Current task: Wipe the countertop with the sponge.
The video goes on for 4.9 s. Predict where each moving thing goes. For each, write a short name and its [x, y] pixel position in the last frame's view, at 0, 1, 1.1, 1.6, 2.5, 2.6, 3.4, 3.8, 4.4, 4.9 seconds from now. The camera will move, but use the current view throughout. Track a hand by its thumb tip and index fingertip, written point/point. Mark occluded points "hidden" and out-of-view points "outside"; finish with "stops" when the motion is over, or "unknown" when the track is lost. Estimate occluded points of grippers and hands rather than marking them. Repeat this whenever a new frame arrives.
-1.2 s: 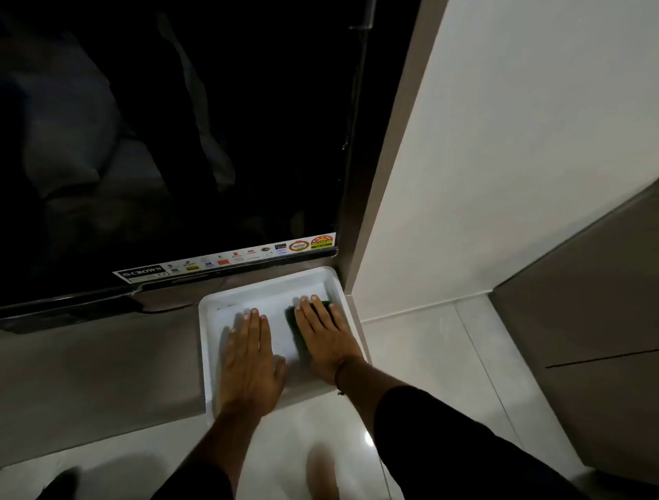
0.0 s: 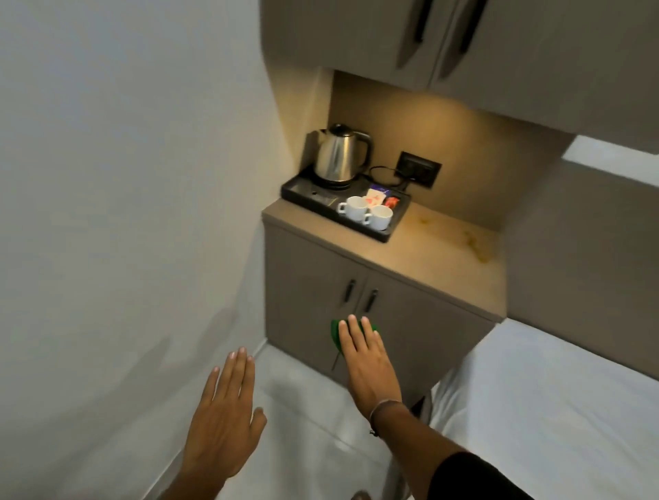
green sponge: [350, 335] [466, 271] [466, 268] [480, 268] [469, 242] [475, 255] [474, 241] [456, 234] [426, 224] [432, 229]
left hand: [258, 408]/[246, 366] [425, 257]/[418, 238] stops
right hand: [369, 361]/[347, 317] [457, 287]/[463, 260] [452, 280]/[462, 258] [474, 270]/[476, 256] [465, 251]/[465, 237] [472, 261]/[470, 246] [472, 247]/[469, 232] [454, 239]/[450, 225] [424, 230]/[419, 216] [431, 230]/[426, 218]

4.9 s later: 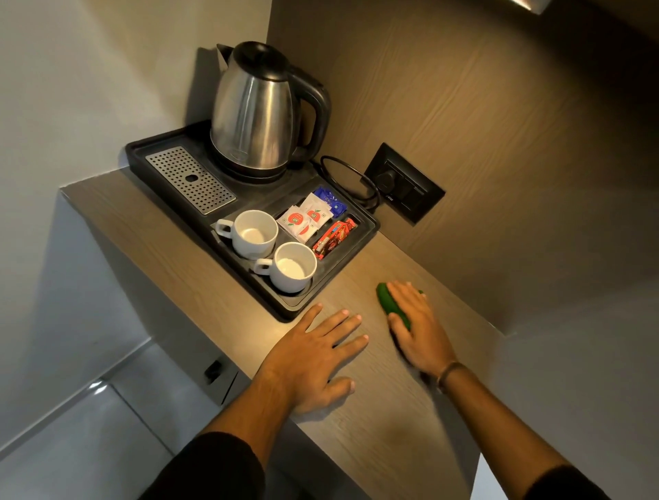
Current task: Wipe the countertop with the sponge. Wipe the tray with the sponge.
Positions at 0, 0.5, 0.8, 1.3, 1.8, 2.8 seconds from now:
green sponge: [396, 303] [439, 324] [405, 402] [409, 401] [353, 446] hidden
left hand: [356, 377]/[367, 332] [356, 379]/[367, 331] [357, 377]/[368, 329] [354, 379]/[366, 329] outside/[217, 411] unknown
right hand: [393, 305]/[394, 277] [432, 332]/[438, 305] [405, 410]/[413, 370] [391, 413]/[412, 368] [315, 486]/[333, 429] unknown

